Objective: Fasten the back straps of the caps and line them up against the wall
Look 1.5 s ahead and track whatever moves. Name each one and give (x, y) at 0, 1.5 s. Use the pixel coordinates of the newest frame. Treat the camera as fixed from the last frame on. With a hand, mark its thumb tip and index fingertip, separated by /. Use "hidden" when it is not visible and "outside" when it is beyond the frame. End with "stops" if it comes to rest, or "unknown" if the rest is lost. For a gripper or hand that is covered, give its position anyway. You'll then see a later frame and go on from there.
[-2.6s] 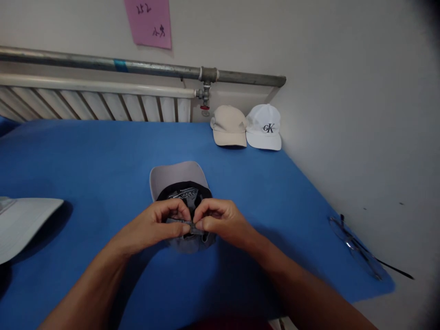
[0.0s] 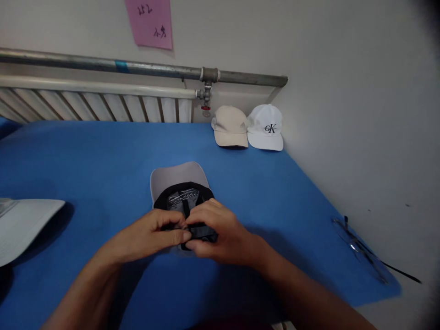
left hand: (190, 234)/(181, 242) (181, 226)/(175, 236)
right hand: (190, 240)/(186, 228) (216, 228)/(209, 216)

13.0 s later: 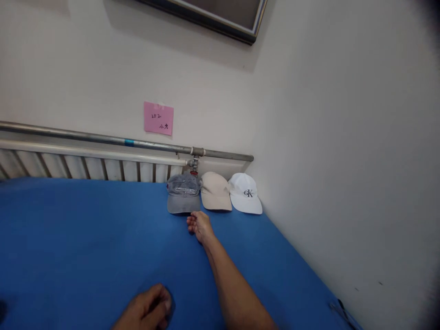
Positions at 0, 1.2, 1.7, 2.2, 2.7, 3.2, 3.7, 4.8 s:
white cap with brass buckle: hidden outside (134, 249) (184, 288) (188, 299) (164, 320) (158, 310) (155, 303)
left hand: (176, 297)/(169, 313) outside outside/(83, 321) (126, 251)/(123, 242) outside/(195, 312) (157, 309)/(160, 302) (163, 300)/(165, 294) (156, 290)/(160, 285)
right hand: (191, 209)/(188, 212) (162, 275)/(161, 281) (173, 262)/(168, 242) (202, 260)/(193, 241) (208, 269)/(205, 245) outside (190, 310)/(184, 313) (176, 283)/(178, 280)

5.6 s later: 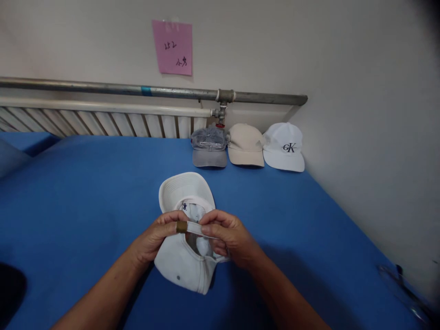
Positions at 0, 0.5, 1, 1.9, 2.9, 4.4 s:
left hand: (186, 226)/(186, 227) (188, 226)/(186, 226) (188, 225)/(187, 221) (189, 234)/(188, 230) (187, 239)/(188, 233) (180, 238)/(178, 251)
right hand: (200, 228)/(202, 226) (198, 231)/(201, 227) (196, 230)/(199, 228) (197, 239)/(199, 229) (202, 246)/(200, 234) (185, 262)/(182, 248)

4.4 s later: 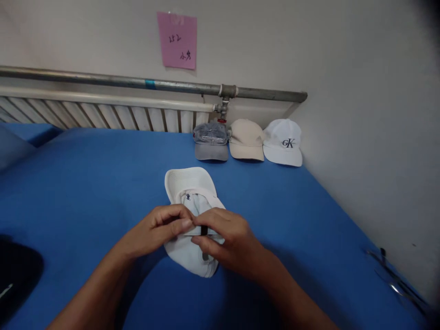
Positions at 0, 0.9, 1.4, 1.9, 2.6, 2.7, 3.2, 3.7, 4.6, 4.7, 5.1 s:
white cap with brass buckle: (193, 222) (190, 223) (192, 224) (192, 223) (191, 223) (191, 223) (193, 226) (190, 244) (183, 239) stops
left hand: (191, 217)/(187, 230) (195, 231)/(194, 230) (194, 240)/(192, 236) (197, 235)/(195, 238) (197, 226)/(192, 235) (197, 225)/(192, 235) (180, 227)/(188, 228) (186, 252)/(196, 253) (188, 234)/(191, 218) (189, 233)/(191, 216) (191, 232)/(190, 217)
right hand: (194, 239)/(191, 227) (194, 239)/(186, 224) (198, 236)/(199, 241) (198, 232)/(204, 240) (199, 226)/(209, 236) (198, 226)/(209, 236) (207, 222)/(212, 229) (216, 228)/(220, 235) (199, 243)/(200, 243) (200, 241)/(203, 243) (206, 235)/(206, 239)

